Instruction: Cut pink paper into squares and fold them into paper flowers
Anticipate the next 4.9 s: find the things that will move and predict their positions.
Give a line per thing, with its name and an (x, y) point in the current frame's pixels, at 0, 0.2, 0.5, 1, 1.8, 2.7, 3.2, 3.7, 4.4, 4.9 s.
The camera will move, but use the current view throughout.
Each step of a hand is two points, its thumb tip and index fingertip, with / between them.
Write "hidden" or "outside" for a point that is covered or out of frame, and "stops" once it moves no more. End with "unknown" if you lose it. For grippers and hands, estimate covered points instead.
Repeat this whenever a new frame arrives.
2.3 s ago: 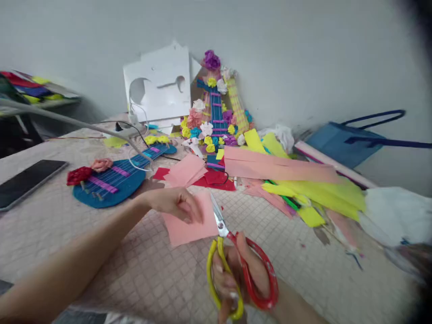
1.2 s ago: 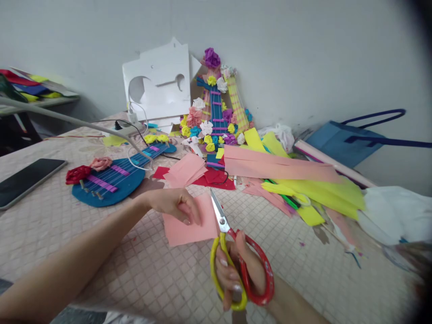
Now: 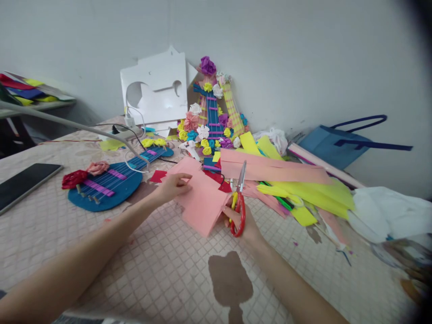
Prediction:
red and yellow scissors: (238, 201) (238, 202) (239, 201) (240, 203) (251, 200) (239, 202) (238, 205) (236, 207) (233, 210) (231, 213)
folded pink paper: (206, 209) (206, 214) (206, 214) (208, 221) (215, 215) (213, 202) (212, 213) (211, 212) (200, 221) (198, 220)
pink paper square: (192, 184) (188, 176) (186, 173) stops
left hand: (193, 189)/(192, 180) (183, 172)/(182, 165) (182, 169)/(183, 156) (208, 208)/(210, 198) (213, 208)/(214, 206) (207, 197)/(209, 193) (208, 200)/(206, 199) (203, 197)/(206, 188) (201, 219)/(208, 216) (197, 224)/(203, 222)
right hand: (221, 206)/(230, 207) (221, 206)/(228, 206) (222, 207)/(228, 206) (222, 207)/(230, 208) (230, 204)/(235, 206) (225, 211)/(231, 210) (228, 208)/(230, 211) unknown

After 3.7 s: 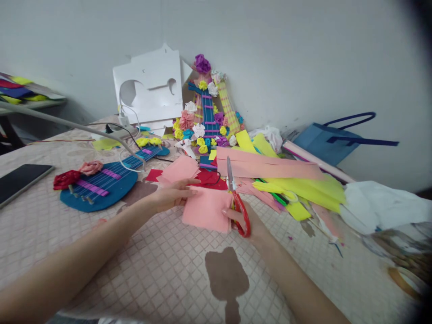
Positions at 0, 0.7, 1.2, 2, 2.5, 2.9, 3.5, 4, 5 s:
red and yellow scissors: (231, 203) (229, 207) (227, 209) (228, 229) stops
folded pink paper: (207, 209) (196, 218) (194, 217) (187, 180) (186, 181) (187, 182) (187, 186) stops
left hand: (198, 194)/(202, 185) (196, 216)/(204, 213) (193, 221)/(199, 219) (185, 186)/(187, 181) (185, 184)/(186, 180) (186, 185)/(188, 181) (184, 190)/(187, 186) stops

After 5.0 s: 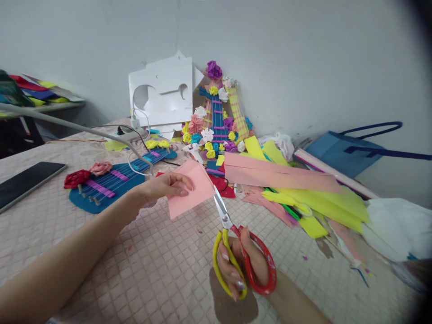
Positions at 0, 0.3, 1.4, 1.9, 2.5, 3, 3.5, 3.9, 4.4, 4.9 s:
folded pink paper: (191, 192) (191, 191) (191, 195) (193, 200) (194, 203) (194, 203) (196, 210) (196, 208) (197, 212) (198, 213)
left hand: (188, 196)/(191, 190) (187, 196)/(190, 191) (187, 199)/(191, 197) (189, 204)/(194, 200) (190, 206)/(194, 203) (191, 208)/(196, 204) (193, 213)/(198, 210) (193, 212)/(197, 208) (194, 217)/(199, 214) (195, 218)/(200, 214)

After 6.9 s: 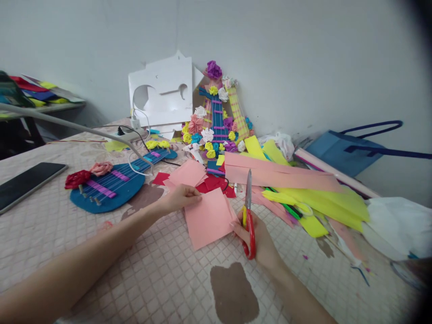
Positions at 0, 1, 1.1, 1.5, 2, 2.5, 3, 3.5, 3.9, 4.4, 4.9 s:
red and yellow scissors: (248, 220) (254, 219) (255, 219) (256, 214) (252, 215) (246, 220) (250, 215) (240, 222) (242, 221) (246, 219) (251, 221)
folded pink paper: (212, 219) (217, 231) (218, 234) (224, 214) (221, 208) (215, 223) (215, 211) (205, 234) (202, 231) (206, 229) (203, 213)
pink paper square: (205, 216) (187, 178) stops
left hand: (205, 200)/(201, 202) (221, 217)/(222, 210) (221, 220)/(224, 210) (217, 207)/(216, 207) (212, 202)/(215, 195) (212, 205)/(205, 205) (209, 196)/(210, 197) (205, 227)/(217, 219) (207, 226)/(219, 216) (203, 229)/(216, 218) (200, 210)/(207, 201)
right hand: (230, 222)/(239, 225) (234, 225)/(240, 227) (236, 225)/(241, 227) (249, 214)/(240, 218) (234, 221)/(243, 223) (232, 225)/(237, 225) (233, 218)/(239, 221) (224, 229)/(231, 229) (223, 231)/(230, 226) (229, 226)/(234, 223) (245, 220)/(236, 222)

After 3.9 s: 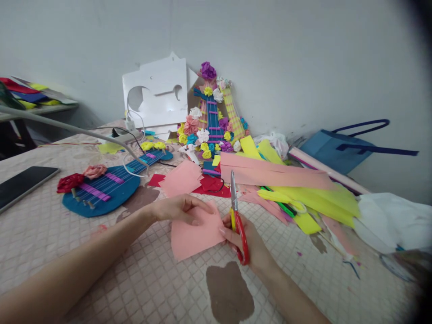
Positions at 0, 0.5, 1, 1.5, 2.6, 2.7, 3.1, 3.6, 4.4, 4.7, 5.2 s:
red and yellow scissors: (237, 221) (241, 218) (246, 220) (236, 245) (233, 248) (233, 248) (233, 248) (232, 250) stops
folded pink paper: (197, 231) (201, 230) (198, 213) (188, 192) (187, 194) (187, 195) (187, 193) (186, 195) (188, 199) (188, 201) (190, 203)
left hand: (202, 226)/(214, 216) (198, 230)/(212, 218) (195, 211)/(203, 201) (187, 191)/(192, 181) (184, 197)/(189, 193) (184, 197)/(189, 194) (184, 197)/(189, 193) (183, 198)/(189, 193) (183, 201)/(191, 198) (183, 202)/(191, 199) (185, 206)/(193, 204)
right hand: (218, 231)/(225, 226) (224, 226)/(229, 223) (239, 220)/(231, 222) (249, 226)/(219, 252) (245, 224)/(216, 262) (244, 224)/(216, 260) (245, 224)/(223, 260) (240, 227)/(223, 264) (240, 225)/(225, 261) (242, 226)/(224, 266) (241, 226)/(223, 264)

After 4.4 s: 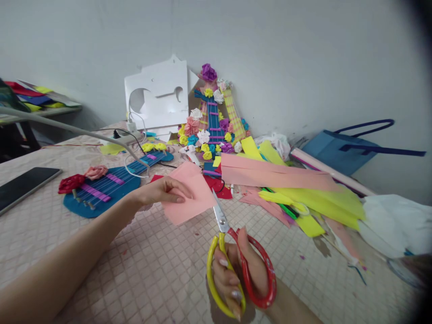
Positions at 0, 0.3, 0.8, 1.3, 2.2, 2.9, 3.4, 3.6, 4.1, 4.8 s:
red and yellow scissors: (233, 252) (232, 255) (232, 254) (231, 255) (231, 255) (230, 255) (231, 253) (231, 254) (236, 242) (266, 211)
folded pink paper: (188, 200) (188, 202) (190, 204) (190, 205) (191, 211) (191, 213) (193, 215) (192, 216) (191, 213) (187, 183)
left hand: (183, 202)/(191, 199) (183, 203)/(190, 200) (185, 207)/(192, 205) (186, 209)/(193, 207) (188, 214)/(195, 213) (187, 215)/(195, 214) (189, 218)/(197, 217) (189, 220)/(197, 219) (187, 215)/(195, 213) (181, 180)/(183, 174)
right hand: (240, 227)/(225, 264) (242, 228)/(223, 269) (241, 228)/(223, 267) (241, 229)/(219, 268) (239, 230)/(218, 268) (239, 232)/(217, 266) (238, 231)/(218, 263) (240, 231)/(218, 265) (241, 224)/(227, 249) (263, 213)/(270, 209)

